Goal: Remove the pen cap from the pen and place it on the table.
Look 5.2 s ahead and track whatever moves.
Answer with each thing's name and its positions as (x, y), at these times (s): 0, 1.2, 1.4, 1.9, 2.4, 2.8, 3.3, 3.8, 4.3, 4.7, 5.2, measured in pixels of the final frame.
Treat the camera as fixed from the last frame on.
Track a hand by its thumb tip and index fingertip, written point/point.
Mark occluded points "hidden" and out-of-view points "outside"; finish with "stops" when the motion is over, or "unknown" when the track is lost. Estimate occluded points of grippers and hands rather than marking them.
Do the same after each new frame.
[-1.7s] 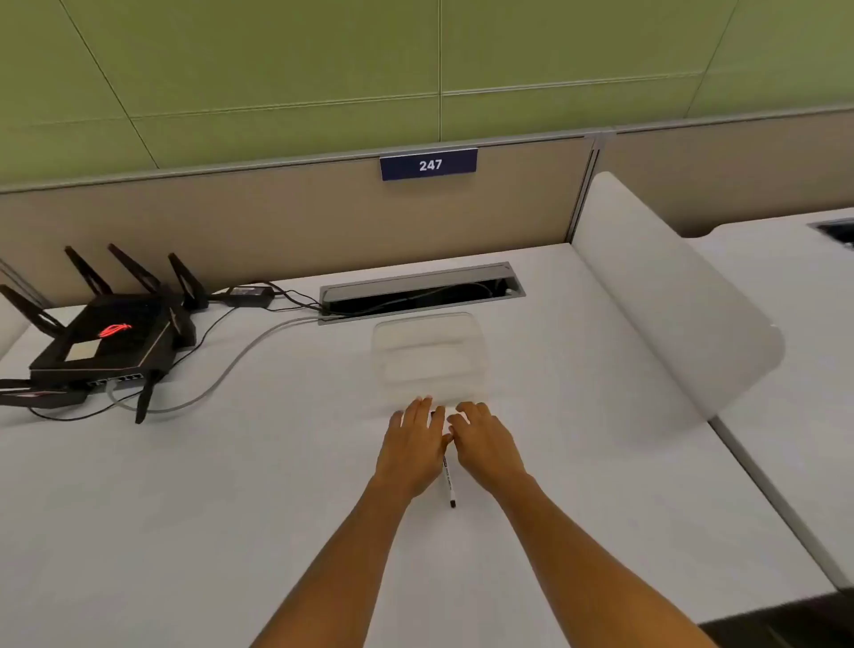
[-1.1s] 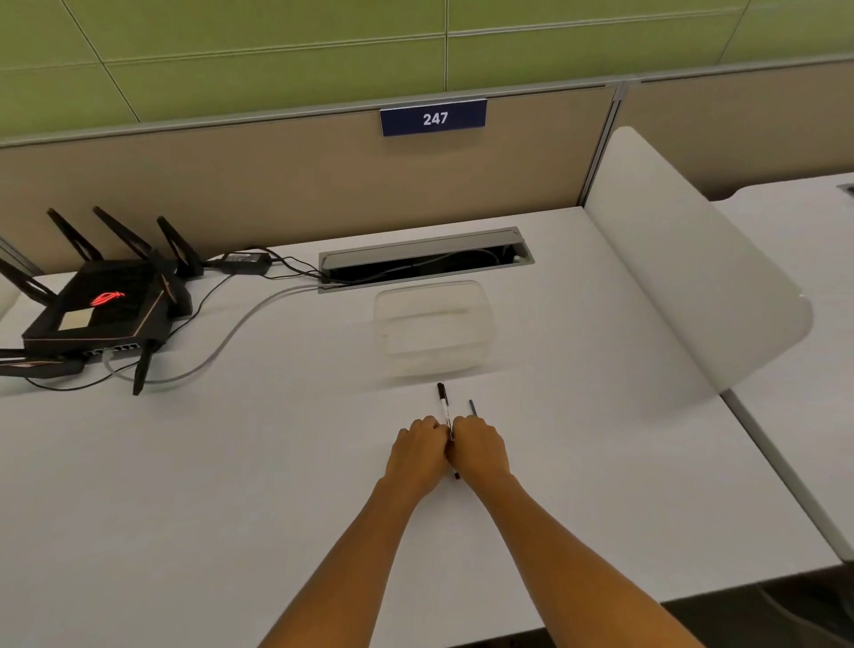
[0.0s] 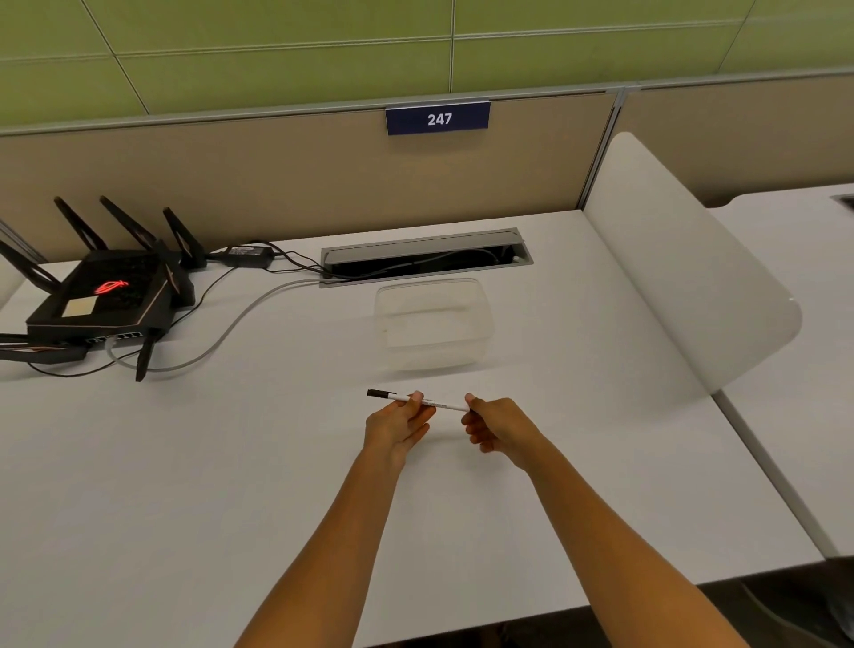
white pen barrel with black end: (419, 401) (412, 382) (412, 383) (412, 377) (414, 380) (409, 383) (407, 385) (405, 386) (406, 391) (405, 390) (342, 391)
small black pen cap: hidden hidden hidden (470, 378) (469, 381) (468, 384) hidden hidden hidden hidden (525, 363)
left hand: (422, 398)/(424, 401) (416, 378)/(419, 383) (416, 378)/(418, 382) (414, 374)/(417, 378) (416, 378)/(418, 381) (411, 378)/(414, 381) (409, 380)/(412, 383) (407, 381)/(410, 384) (408, 387)/(413, 390) (407, 385)/(410, 389) (349, 384)/(352, 388)
right hand: (468, 396)/(465, 425) (471, 382)/(462, 394) (470, 384)/(463, 389) (475, 372)/(467, 391) (473, 380)/(466, 391) (472, 373)/(465, 390) (466, 382)/(462, 393) (466, 385)/(461, 391) (465, 385)/(460, 394) (465, 387)/(459, 397) (536, 366)/(531, 366)

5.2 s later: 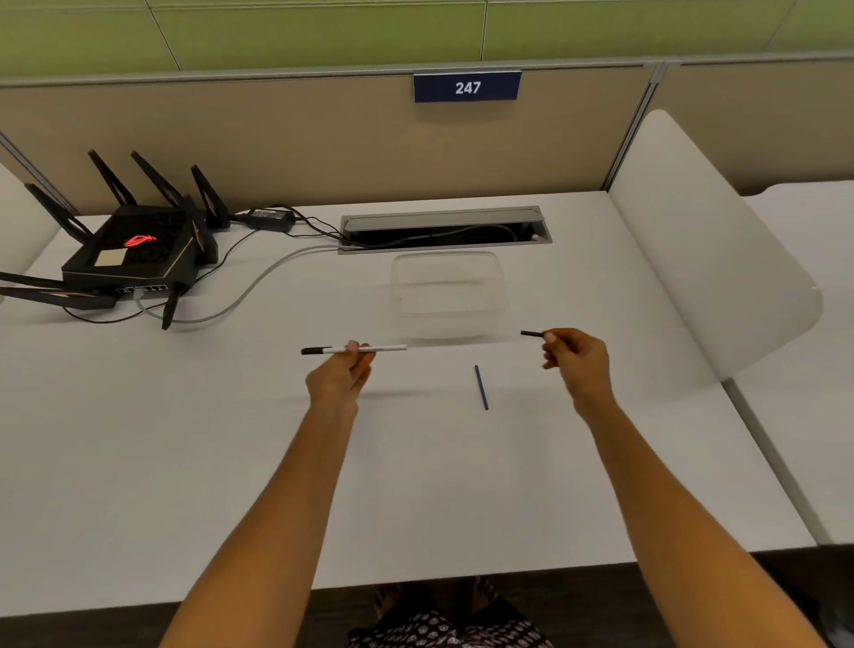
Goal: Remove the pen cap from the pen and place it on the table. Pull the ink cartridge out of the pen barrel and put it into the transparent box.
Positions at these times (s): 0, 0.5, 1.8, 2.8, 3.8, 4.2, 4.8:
white pen barrel with black end: (355, 349) (386, 357) (446, 379) (448, 359) (429, 329) (390, 365) (352, 367)
small black pen cap: (535, 334) (536, 377) (536, 384) stops
blue ink cartridge: hidden hidden hidden hidden (419, 389) (421, 365) (418, 378)
left hand: (362, 343)/(365, 347) (388, 354)/(392, 357) (415, 406)/(392, 375) (414, 423)/(382, 390) (406, 408)/(381, 384) (396, 363)/(394, 362) (362, 366)/(359, 367)
right hand: (546, 339)/(541, 338) (544, 386)/(543, 380) (439, 387)/(441, 388) (436, 386)/(438, 383) (424, 376)/(432, 376) (413, 405)/(419, 401) (425, 378)/(436, 382)

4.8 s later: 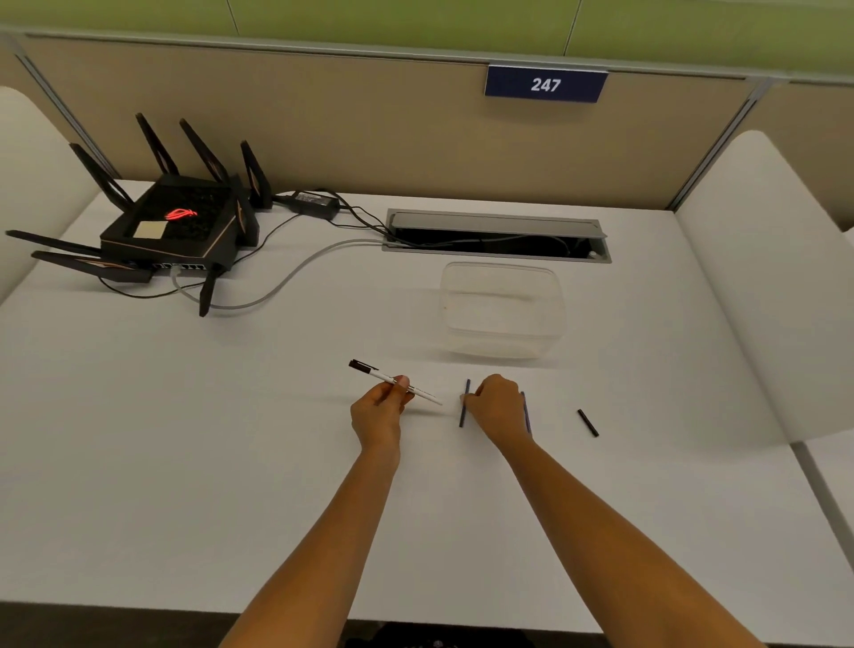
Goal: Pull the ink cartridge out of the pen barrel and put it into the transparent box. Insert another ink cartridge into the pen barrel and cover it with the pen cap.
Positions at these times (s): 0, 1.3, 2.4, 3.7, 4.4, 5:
white pen barrel with black end: (395, 382) (403, 364) (423, 347) (439, 364) (444, 367) (449, 375)
blue ink cartridge: (464, 404) (453, 309) (453, 319) stops
blue ink cartridge: (526, 413) (526, 413) (526, 413) (520, 399) stops
left hand: (406, 383)/(401, 382) (412, 362)/(411, 363) (433, 347)/(433, 346) (448, 364)/(448, 366) (449, 365)/(452, 366) (456, 374)/(459, 377)
right hand: (469, 401)/(481, 407) (455, 305)/(462, 307) (532, 296)/(535, 304) (521, 420)/(525, 420) (523, 410)/(523, 407) (527, 406)/(522, 401)

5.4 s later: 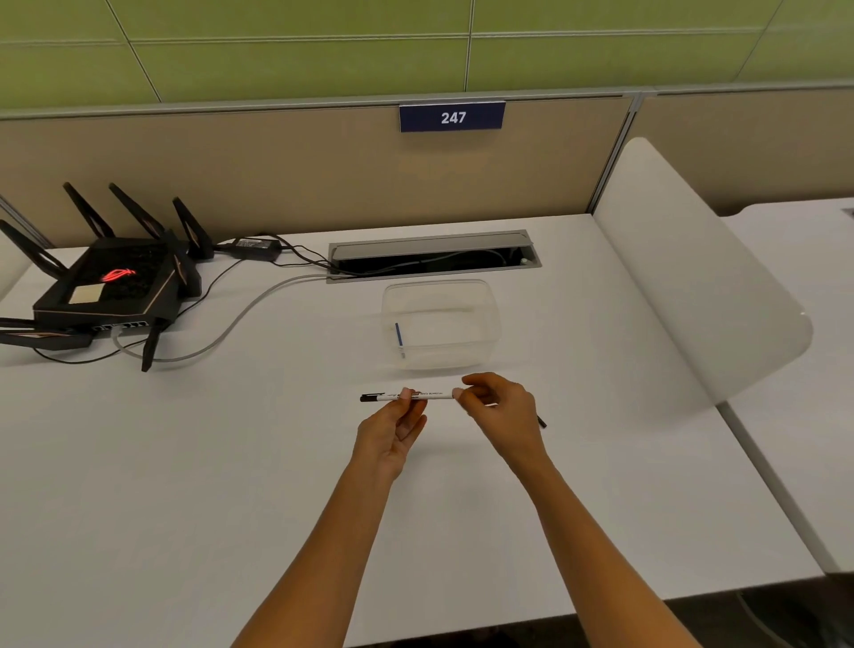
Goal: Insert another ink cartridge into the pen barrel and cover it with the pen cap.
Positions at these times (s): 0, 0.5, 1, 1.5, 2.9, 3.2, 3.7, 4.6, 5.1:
white pen barrel with black end: (408, 397) (397, 402) (395, 402) (393, 400) (395, 395) (391, 391) (403, 395) stops
small black pen cap: (540, 422) (535, 414) (522, 407) (448, 383) (459, 395) (455, 393) (463, 397) stops
left hand: (410, 396)/(414, 397) (398, 399)/(401, 403) (393, 402)/(399, 404) (387, 407)/(395, 404) (398, 396)/(404, 392) (394, 391)/(400, 385) (408, 396)/(414, 391) (410, 391)/(416, 384) (413, 394)/(419, 386)
right hand: (461, 388)/(464, 385) (541, 422)/(545, 416) (527, 414)/(523, 414) (454, 387)/(451, 384) (449, 395)/(445, 392) (467, 378)/(461, 394) (470, 393)/(463, 396) (470, 382)/(464, 395) (469, 385)/(464, 401)

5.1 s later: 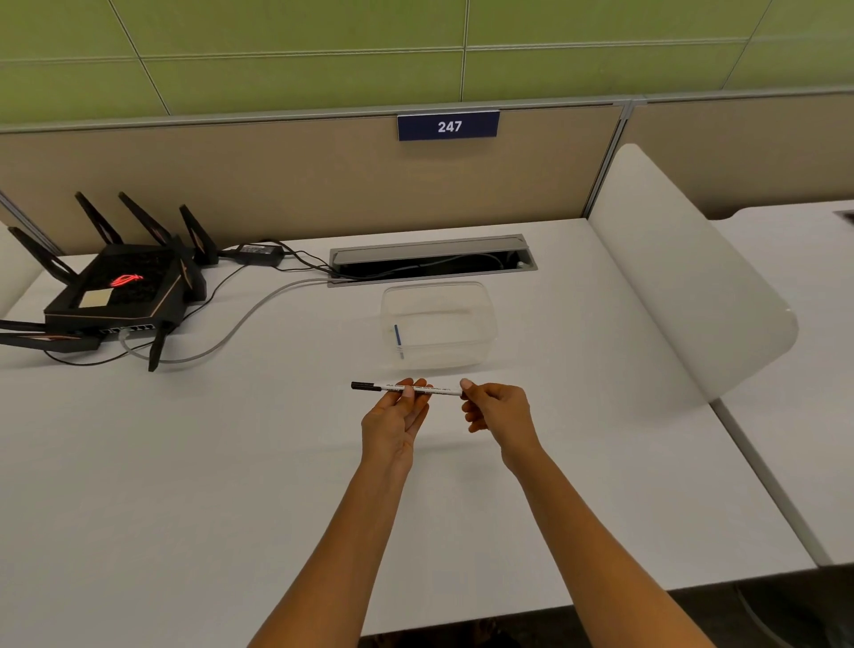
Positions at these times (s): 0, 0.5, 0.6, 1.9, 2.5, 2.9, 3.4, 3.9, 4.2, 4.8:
white pen barrel with black end: (407, 389) (409, 389) (409, 389) (414, 389) (408, 407) (415, 402) (429, 404) (445, 400) (451, 409) (444, 416)
small black pen cap: (464, 394) (469, 396) (468, 396) (474, 392) (467, 403) hidden hidden hidden (460, 452) (450, 460)
left hand: (410, 390)/(416, 382) (413, 390)/(418, 382) (413, 390)/(417, 382) (419, 391)/(422, 383) (412, 408)/(415, 402) (417, 404)/(420, 400) (439, 410)/(440, 405) (455, 406)/(450, 410) (451, 414)/(452, 410) (444, 415)/(437, 422)
right hand: (464, 380)/(460, 397) (471, 384)/(464, 398) (471, 387)/(464, 397) (483, 390)/(477, 393) (477, 404)/(470, 403) (478, 409)/(472, 411) (456, 422)/(455, 420) (458, 422)/(455, 422) (453, 418)/(454, 424) (450, 430)/(447, 437)

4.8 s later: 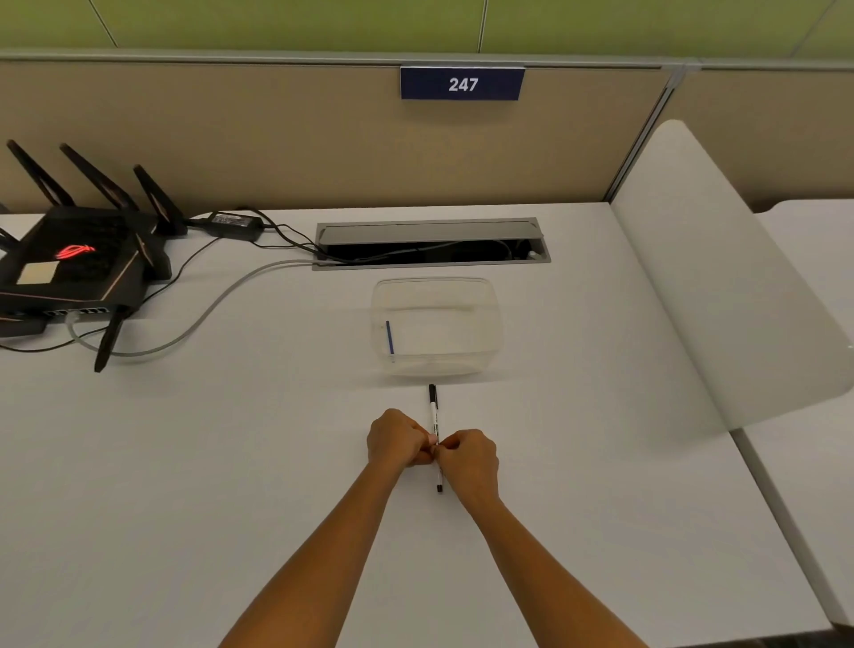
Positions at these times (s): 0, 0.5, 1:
right hand: (442, 453)/(439, 460) (441, 454)/(444, 466) (441, 436)/(448, 434)

